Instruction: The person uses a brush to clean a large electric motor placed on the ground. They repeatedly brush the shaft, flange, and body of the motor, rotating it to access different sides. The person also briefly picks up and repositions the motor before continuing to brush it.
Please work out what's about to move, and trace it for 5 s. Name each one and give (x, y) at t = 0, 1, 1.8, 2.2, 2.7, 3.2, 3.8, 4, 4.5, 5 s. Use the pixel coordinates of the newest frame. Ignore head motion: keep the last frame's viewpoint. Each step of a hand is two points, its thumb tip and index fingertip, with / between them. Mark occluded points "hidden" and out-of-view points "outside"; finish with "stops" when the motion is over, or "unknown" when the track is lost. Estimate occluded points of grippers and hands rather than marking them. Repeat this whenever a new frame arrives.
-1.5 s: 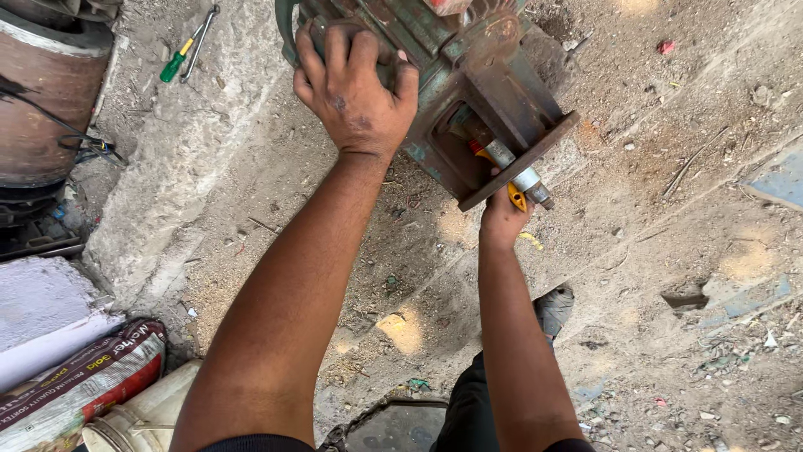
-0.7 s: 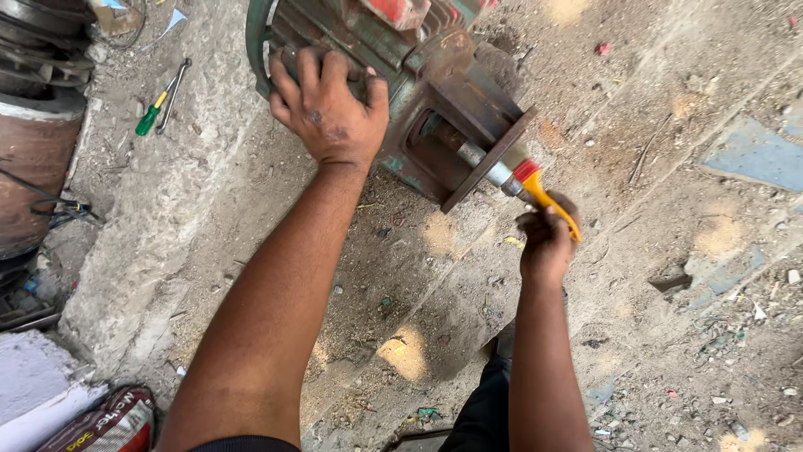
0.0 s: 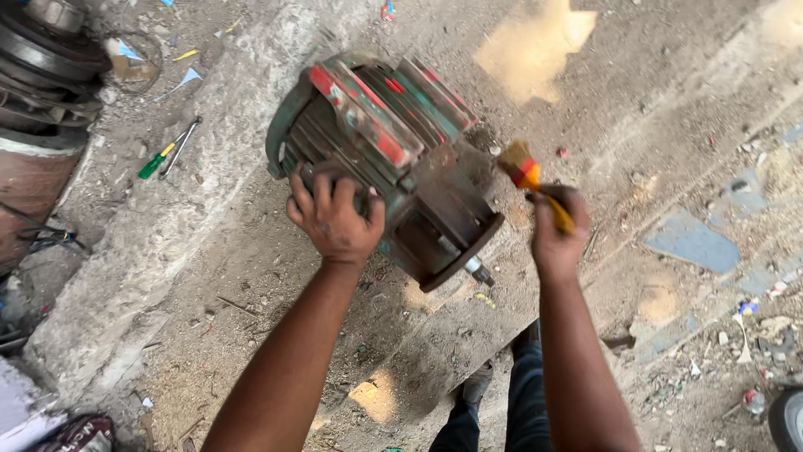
paintbrush with yellow handle and red band: (533, 182) (499, 139) (510, 101) (439, 103) (458, 132) (511, 170) (473, 98) (496, 127) (571, 161) (630, 162)
left hand: (374, 189)/(354, 183) (365, 193)/(349, 193) (335, 174)/(298, 162) (334, 174)/(306, 167) (341, 164)/(314, 166) (341, 151)/(314, 146) (514, 317)/(502, 303) (549, 407)/(536, 401) unknown
right hand: (527, 207)/(526, 198) (507, 139)/(506, 132) (529, 114)/(521, 105) (455, 116)/(439, 102) (448, 119)/(433, 116) (505, 142)/(495, 137) (513, 86)/(501, 86) (499, 116)/(488, 115) (589, 148)/(578, 146) (678, 135)/(651, 127)

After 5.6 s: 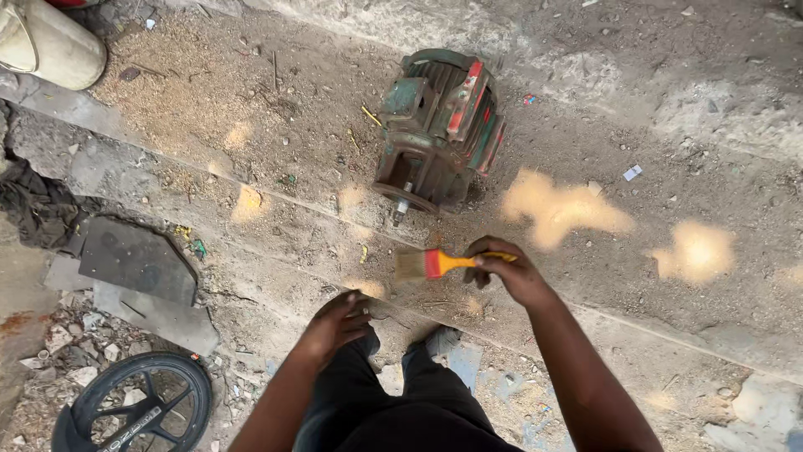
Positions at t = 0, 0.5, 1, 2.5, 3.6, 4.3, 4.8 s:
large green electric motor: (438, 129) (438, 129) (438, 129) (438, 129) (438, 129) (433, 133) (430, 158)
paintbrush with yellow handle and red band: (448, 262) (470, 101) (457, 108) (432, 119) hidden (504, 164) outside
left hand: (348, 299)/(357, 294) (385, 255)/(388, 252) (349, 241)/(360, 243) (337, 189)/(346, 198) (280, 84)/(289, 93) (410, 101)/(407, 121) (404, 122)/(396, 132)
right hand: (481, 260)/(469, 258) (484, 97)/(484, 92) (476, 115)/(474, 112) (439, 116)/(441, 113) (463, 136)/(492, 135) (474, 141)/(494, 137) outside

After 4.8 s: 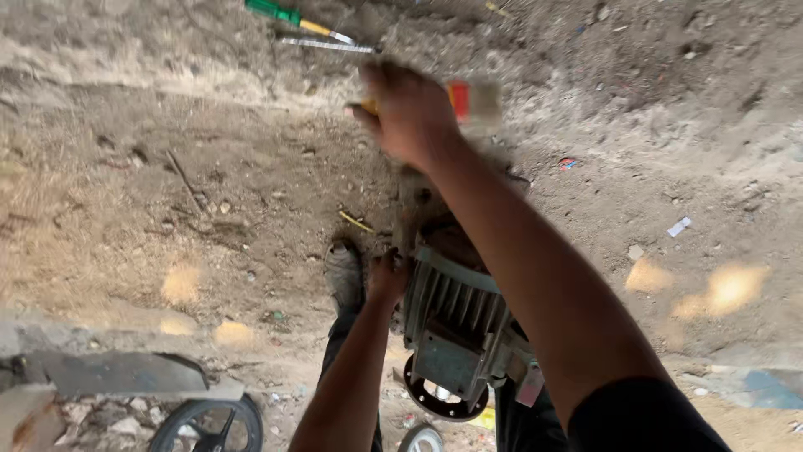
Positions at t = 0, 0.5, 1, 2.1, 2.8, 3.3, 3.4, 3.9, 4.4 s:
large green electric motor: (462, 314) (476, 309) (472, 312) (508, 314) (510, 313) (518, 313) (516, 313) (528, 316) (529, 335)
left hand: (411, 250)/(397, 244) (396, 243)/(404, 245) (393, 257)/(394, 255) (417, 296)/(403, 310) (460, 290)/(455, 256) (461, 298)/(463, 251) (459, 304)/(460, 247) (477, 285)/(487, 246) (457, 274)/(487, 278)
right hand: (349, 107)/(368, 71) (495, 346)/(539, 319) (451, 376)/(493, 348) (544, 350)/(582, 335) (568, 356)/(583, 348) (585, 354)/(593, 352) (582, 352)/(590, 351) (607, 340)/(599, 346) (627, 355)/(607, 350)

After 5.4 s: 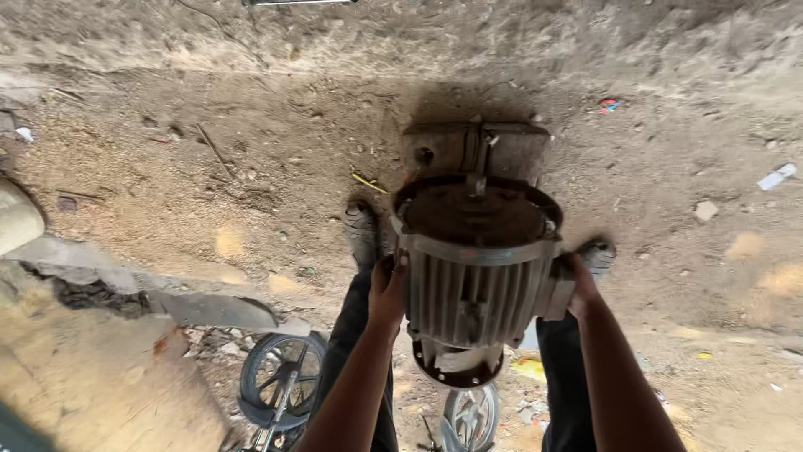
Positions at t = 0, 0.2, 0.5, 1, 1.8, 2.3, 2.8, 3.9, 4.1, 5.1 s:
large green electric motor: (474, 276) (473, 273) (480, 271) (483, 270) (484, 263) (491, 284) (471, 277) (459, 263) stops
paintbrush with yellow handle and red band: hidden hidden hidden hidden hidden outside outside (296, 279) (319, 360) (392, 383)
worn metal nameplate: (459, 360) (456, 358) (454, 359) hidden hidden (443, 350) stops
left hand: (402, 262)/(399, 253) (397, 256)/(391, 250) (405, 250)/(400, 243) (278, 220)/(288, 221) (259, 148)/(242, 128) (288, 15)/outside outside (305, 257)/(319, 234) (312, 338)/(330, 316) (392, 257)/(491, 235)
right hand: (571, 240)/(542, 241) (579, 240)/(564, 238) (542, 272)/(590, 242) (511, 217)/(532, 197) (505, 190)/(517, 175) (503, 226)/(529, 220) (491, 223)/(503, 223) (304, 301)/(318, 277) (311, 354)/(343, 351) (383, 367)/(392, 353)

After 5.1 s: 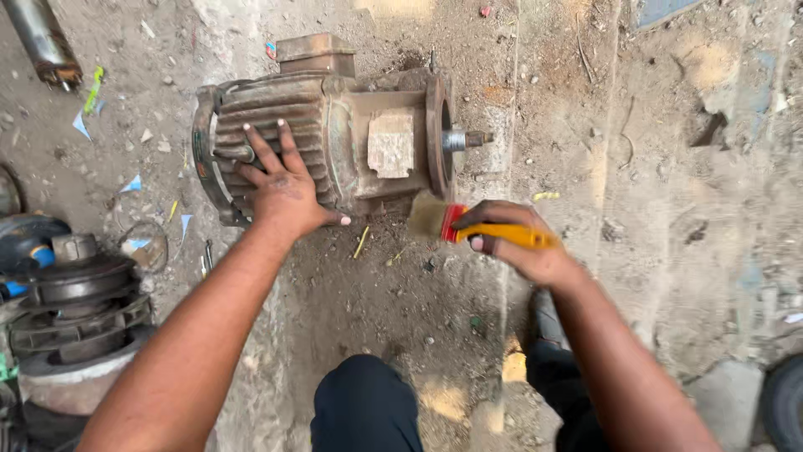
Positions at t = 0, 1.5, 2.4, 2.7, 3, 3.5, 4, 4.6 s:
paintbrush with yellow handle and red band: (474, 226) (403, 198) (406, 194) (418, 187) (420, 186) (407, 193) (401, 208) (421, 187)
left hand: (347, 222)/(275, 125) (350, 203)/(279, 94) (349, 203)/(279, 100) (348, 205)/(277, 101) (346, 201)/(276, 99) (346, 199)/(277, 100) (348, 201)/(279, 97) (352, 205)/(282, 98)
right hand: (474, 238)/(461, 224) (402, 190)/(411, 173) (406, 188)/(413, 177) (415, 176)/(427, 171) (412, 173)/(432, 162) (399, 180)/(415, 171) (395, 196)/(404, 186) (412, 186)/(428, 170)

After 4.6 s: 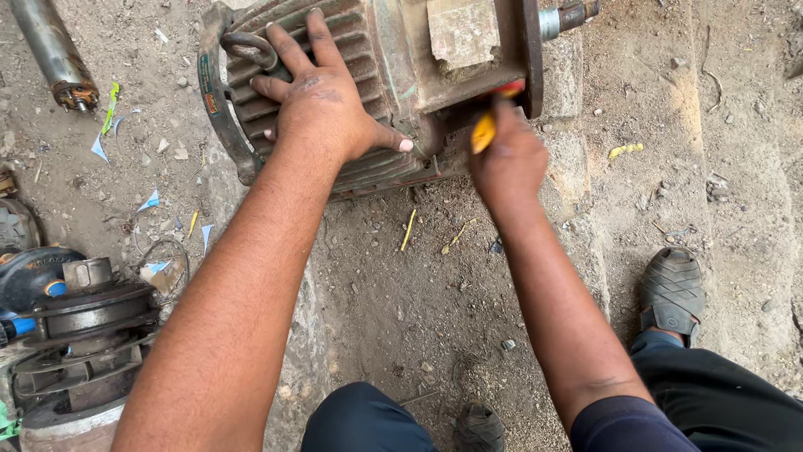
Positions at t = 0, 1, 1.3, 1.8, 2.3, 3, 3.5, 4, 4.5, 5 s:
paintbrush with yellow handle and red band: (494, 113) (515, 166) (481, 158) (465, 173) (520, 96) (473, 64) (721, 56) outside (511, 27) (475, 36)
worn metal nameplate: (463, 31) (463, 31) (463, 31) (463, 31) (463, 31) (463, 31) (463, 31) outside stops
left hand: (406, 149)/(309, 4) (391, 144)/(296, 9) (393, 146)/(299, 6) (383, 144)/(293, 9) (364, 121)/(310, 7) (388, 170)/(322, 89) (456, 54)/outside outside outside outside
right hand: (476, 127)/(495, 101) (510, 180)/(513, 162) (503, 186)/(495, 163) (490, 187)/(480, 176) (520, 121)/(512, 95) (470, 83)/(458, 73) (719, 84)/(741, 50) (538, 27)/outside (502, 64)/(483, 38) (504, 58)/(496, 49)

